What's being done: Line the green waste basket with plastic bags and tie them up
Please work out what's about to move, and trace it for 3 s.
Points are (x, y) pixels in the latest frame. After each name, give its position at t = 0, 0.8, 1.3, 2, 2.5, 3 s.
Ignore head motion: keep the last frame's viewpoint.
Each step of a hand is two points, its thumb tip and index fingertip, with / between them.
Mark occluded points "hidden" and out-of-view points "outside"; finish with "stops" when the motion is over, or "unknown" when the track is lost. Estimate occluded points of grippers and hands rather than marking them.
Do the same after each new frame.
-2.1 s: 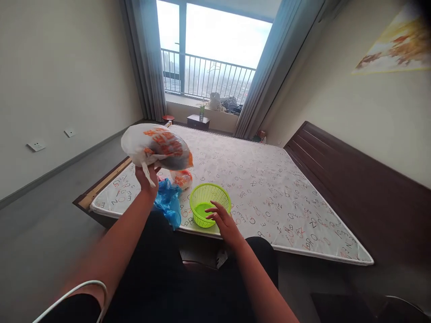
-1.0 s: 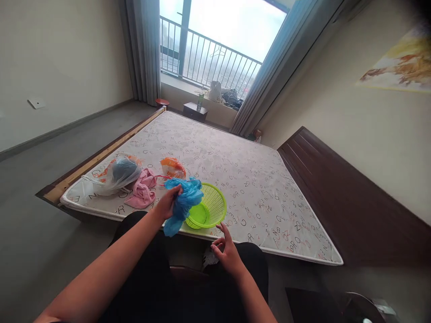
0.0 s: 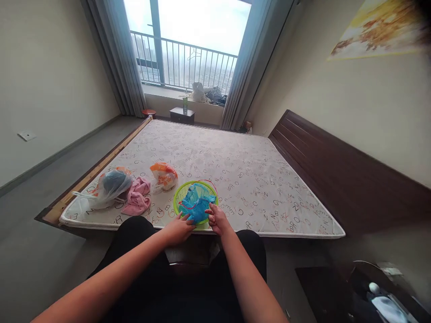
blue drawstring trash bag: (196, 205) (160, 182) (161, 187) (162, 192) stops
pink cloth: (137, 196) (137, 196) (133, 184) (120, 141) (219, 199) (185, 203)
left hand: (189, 234)/(197, 230) (143, 179)/(141, 176) unknown
right hand: (210, 202)/(210, 206) (216, 219)/(215, 212) (223, 232)/(221, 231) (217, 227)/(214, 227) unknown

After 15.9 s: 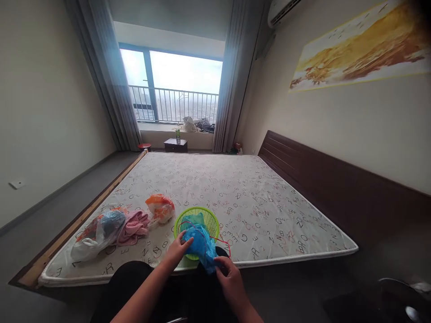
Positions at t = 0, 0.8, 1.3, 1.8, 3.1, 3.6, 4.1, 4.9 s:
green waste basket: (197, 230) (197, 230) (197, 230) (197, 230) (197, 230) (197, 230) (195, 261) (196, 262)
blue drawstring trash bag: (200, 242) (198, 242) (197, 240) (196, 247) (195, 236) (196, 236) (195, 258) (195, 261)
left hand: (193, 237)/(189, 231) (195, 245)/(192, 246) (186, 237)/(186, 234) (192, 246)/(193, 235) (167, 232)/(170, 230) (173, 240)/(173, 237) (174, 242)/(174, 244) (181, 248)/(177, 243)
right hand: (215, 265)/(213, 260) (203, 300)/(193, 277) (215, 241)/(220, 233) (203, 226)/(202, 221) (223, 228)/(224, 229) (221, 219)/(221, 220) (210, 228)/(211, 231) (212, 237)/(214, 238)

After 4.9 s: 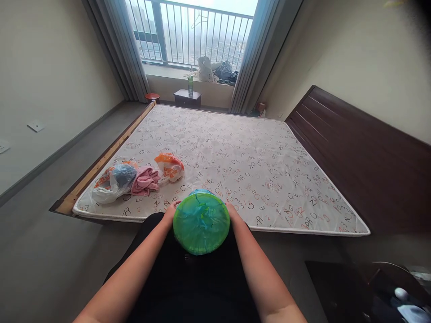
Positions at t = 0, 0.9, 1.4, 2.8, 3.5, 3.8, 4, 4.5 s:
green waste basket: (201, 223) (202, 197) (202, 197) (202, 197) (206, 199) (207, 214) (206, 218) (211, 219)
blue drawstring trash bag: (201, 221) (202, 201) (202, 201) (202, 201) (205, 207) (205, 218) (204, 222) (209, 222)
small white and orange bag: (170, 167) (173, 164) (178, 159) (213, 192) (204, 210) stops
left hand: (187, 208)/(184, 202) (177, 179)/(178, 176) (162, 144)/(159, 140) (214, 201)/(212, 200) (185, 202)/(186, 203) (179, 202)/(181, 203) (180, 202)/(181, 203) (185, 206)/(184, 213)
right hand: (219, 203)/(221, 204) (237, 229)/(235, 224) (239, 228)/(236, 225) (241, 228)/(237, 228) unknown

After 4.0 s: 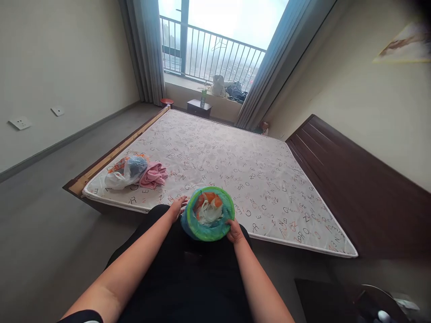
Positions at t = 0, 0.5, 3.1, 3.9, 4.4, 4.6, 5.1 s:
green waste basket: (208, 214) (213, 215) hidden (207, 202) (211, 202) (218, 205) (216, 204)
blue drawstring trash bag: (206, 218) (211, 218) (186, 209) (207, 202) (212, 202) (218, 206) (216, 204)
left hand: (187, 196)/(187, 198) (192, 200)/(189, 206) (216, 228)/(213, 234) (203, 221)/(205, 217) (212, 226)/(210, 226) (216, 227)/(216, 229) (209, 226)/(210, 230)

